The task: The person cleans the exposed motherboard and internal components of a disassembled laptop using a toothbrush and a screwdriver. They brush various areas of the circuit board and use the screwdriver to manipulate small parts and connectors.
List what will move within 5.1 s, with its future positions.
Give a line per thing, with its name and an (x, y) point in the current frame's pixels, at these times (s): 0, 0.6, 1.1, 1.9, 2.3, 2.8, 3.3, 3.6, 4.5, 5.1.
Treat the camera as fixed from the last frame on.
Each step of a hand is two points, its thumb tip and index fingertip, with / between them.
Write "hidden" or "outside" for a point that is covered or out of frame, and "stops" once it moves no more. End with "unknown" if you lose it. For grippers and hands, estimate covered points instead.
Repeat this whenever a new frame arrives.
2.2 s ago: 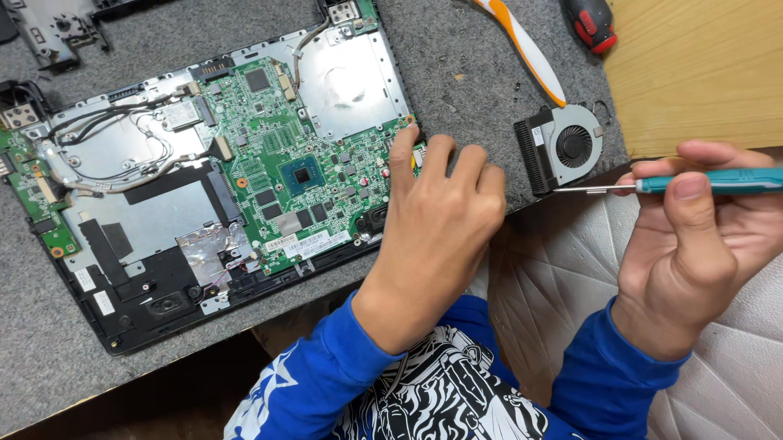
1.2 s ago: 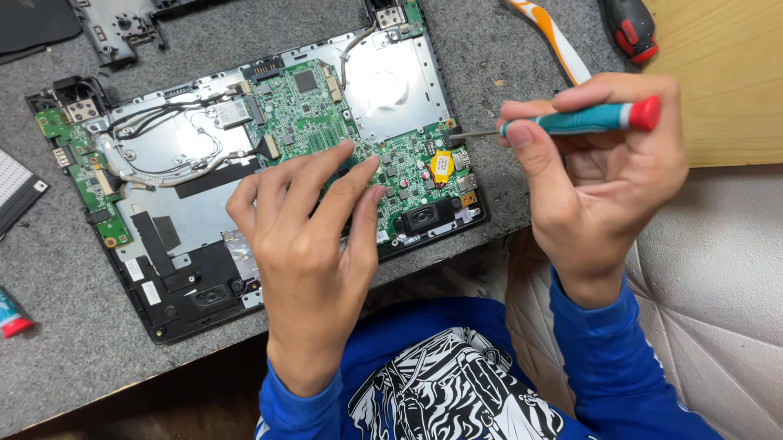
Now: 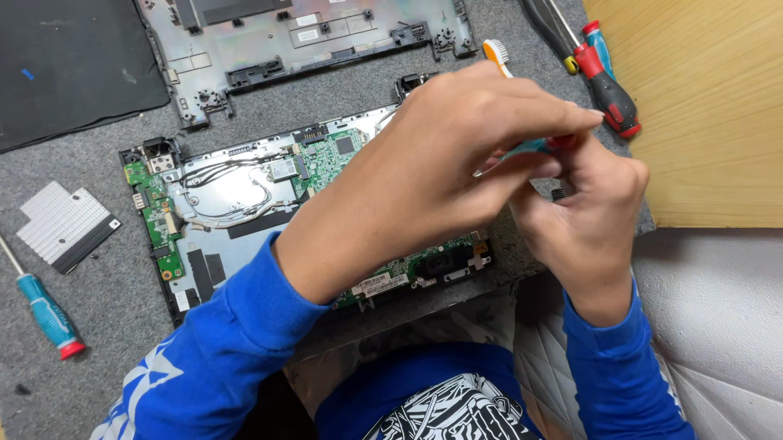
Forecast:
teal precision screwdriver with red cap: (529, 147) (517, 146) (517, 133) (532, 149) (537, 144) (553, 131) (686, 177) (731, 199) (667, 208) (465, 165)
left hand: (549, 167)/(595, 132) (537, 148)/(510, 135) (515, 155)/(547, 111) (511, 184)/(565, 154) (506, 167)/(579, 130) (519, 118)/(538, 105) (524, 208)/(554, 204) (510, 233)/(548, 230) (394, 151)/(420, 142) (322, 159)/(348, 147)
right hand: (521, 169)/(545, 172) (514, 158)/(539, 179) (511, 157)/(516, 161) (535, 180)/(514, 165) (515, 176)/(510, 175) (516, 141)/(531, 138) (666, 175)/(678, 154) (750, 196)/(757, 180) (638, 204)/(687, 179) (434, 170)/(473, 149)

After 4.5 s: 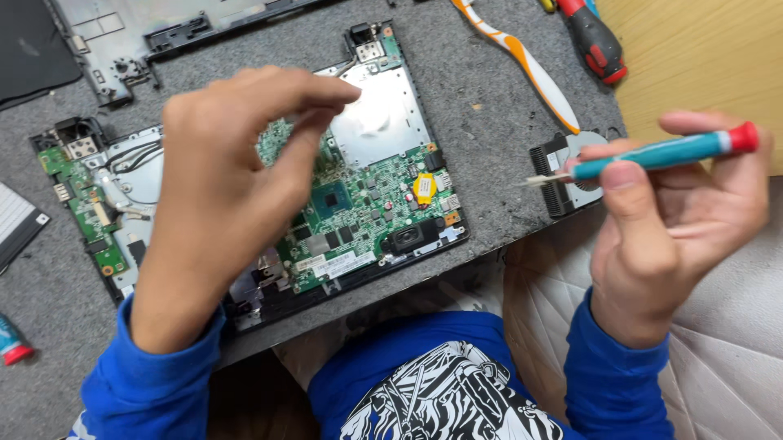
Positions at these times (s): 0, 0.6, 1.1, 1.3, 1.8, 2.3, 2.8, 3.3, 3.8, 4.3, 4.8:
teal precision screwdriver with red cap: (648, 158) (414, 123) (421, 126) (420, 126) (370, 137) (379, 116) (402, 145) (367, 128) (381, 130) (394, 127) (414, 111)
left hand: (331, 111)/(358, 98) (245, 126)/(273, 110) (249, 121)/(277, 118) (250, 123)/(279, 120) (354, 162)/(372, 129) (379, 114)/(330, 128) (349, 186)/(433, 127) (379, 128)/(347, 128) (380, 136)/(365, 132) (361, 148)/(396, 116) (337, 116)/(365, 76)
right hand: (616, 155)/(672, 123) (380, 131)/(422, 102) (391, 131)/(427, 108) (390, 131)/(426, 108) (401, 151)/(382, 116) (417, 120)/(400, 107) (405, 159)/(381, 133) (398, 142)/(402, 151) (409, 134)/(409, 120) (413, 151)/(437, 158) (374, 124)/(392, 112)

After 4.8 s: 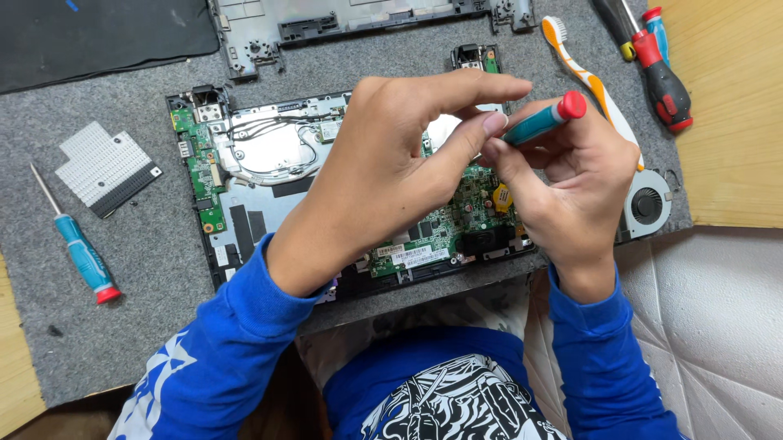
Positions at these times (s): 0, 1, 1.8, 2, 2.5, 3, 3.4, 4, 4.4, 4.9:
teal precision screwdriver with red cap: (529, 128) (526, 147) (534, 146) (535, 147) (537, 139) (549, 135) (534, 138) (502, 139) (490, 141) (510, 147)
left hand: (494, 120)/(524, 90) (498, 115)/(528, 97) (537, 153)/(562, 126) (535, 152)/(562, 125) (532, 149)/(562, 121) (540, 146)/(571, 113) (525, 151)/(560, 120) (518, 139)/(500, 139) (522, 136)/(484, 129) (504, 163)/(519, 143)
right hand: (488, 134)/(506, 126) (487, 148)/(507, 140) (521, 158)/(516, 138) (519, 157)/(516, 137) (519, 154)/(517, 133) (528, 147)/(531, 138) (515, 156)/(511, 131) (517, 155)/(503, 159) (504, 158)/(488, 148) (518, 155)/(530, 161)

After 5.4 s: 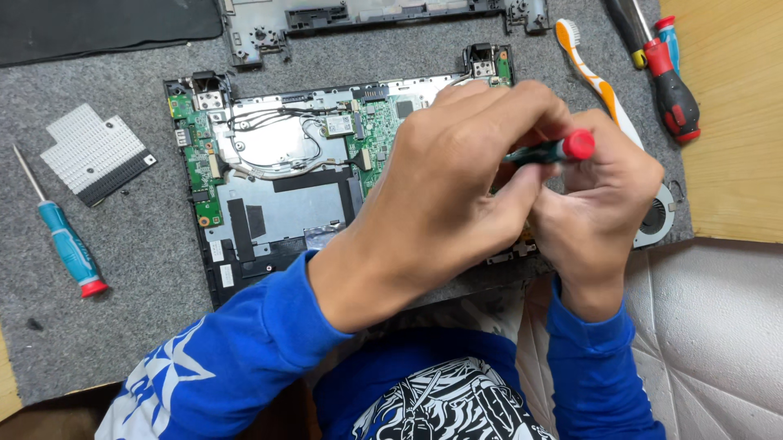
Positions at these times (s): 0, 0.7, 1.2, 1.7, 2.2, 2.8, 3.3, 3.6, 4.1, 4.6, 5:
teal precision screwdriver with red cap: (538, 154) (528, 142) (523, 151) (526, 145) (518, 151) (523, 143) (638, 127) (627, 214) (553, 268) stops
left hand: (523, 175)/(549, 146) (542, 156)/(575, 101) (533, 160)/(593, 113) (514, 163)/(575, 126) (504, 175)/(584, 121) (513, 169)/(566, 137) (478, 123)/(479, 123) (432, 175)/(446, 162) (390, 265)/(386, 226) (367, 253)/(370, 236) (366, 251)/(372, 235)
right hand: (527, 166)/(540, 162) (529, 155)/(503, 135) (533, 171)/(550, 192) (521, 161)/(507, 148) (517, 157)/(511, 138) (525, 153)/(506, 135) (608, 129)/(631, 108) (598, 215)/(640, 200) (507, 259)/(563, 256) stops

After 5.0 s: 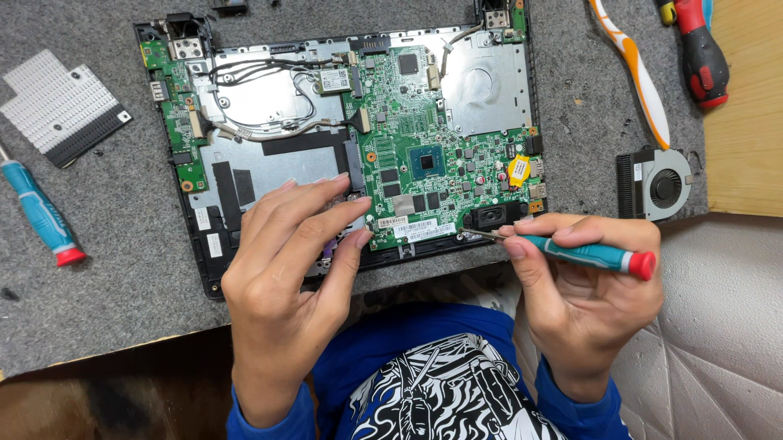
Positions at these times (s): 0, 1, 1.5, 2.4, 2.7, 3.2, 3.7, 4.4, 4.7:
teal precision screwdriver with red cap: (560, 249) (553, 243) (538, 243) (506, 228) (546, 249) (520, 241) (537, 207) (622, 245) (674, 260)
left hand: (361, 224)/(367, 207) (536, 238)/(587, 236) (512, 254)/(552, 231) (521, 240)/(526, 223) (526, 255)/(596, 224) (524, 251)/(573, 237) (488, 202)/(520, 144) (508, 277)/(506, 242) (529, 269)/(536, 265)
right hand: (511, 237)/(570, 238) (518, 238)/(535, 214) (553, 250)/(540, 245) (513, 235)/(523, 224) (510, 252)/(535, 265) (520, 241)/(506, 205) (517, 220)/(518, 196) (607, 258)/(617, 225) (659, 272)/(663, 242)

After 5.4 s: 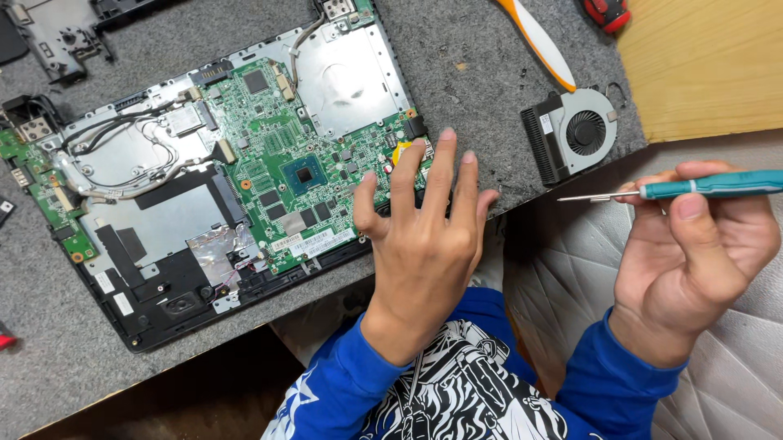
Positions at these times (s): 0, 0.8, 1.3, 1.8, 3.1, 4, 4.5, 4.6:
teal precision screwdriver with red cap: (679, 189) (400, 246) (359, 250) (326, 293) (312, 272) (260, 283) (250, 295) (260, 309)
left hand: (488, 185)/(470, 161) (281, 280)/(273, 274) (278, 278)/(275, 272) (274, 283)/(272, 277) (279, 285)/(286, 256) (268, 294)/(262, 257) (260, 309)/(271, 270) (266, 296)/(259, 288)
right hand: (682, 198)/(687, 173) (373, 256)/(416, 223) (340, 255)/(372, 231) (296, 299)/(310, 279) (330, 260)/(346, 279) (254, 308)/(254, 254) (230, 305)/(263, 283) (233, 330)/(244, 305)

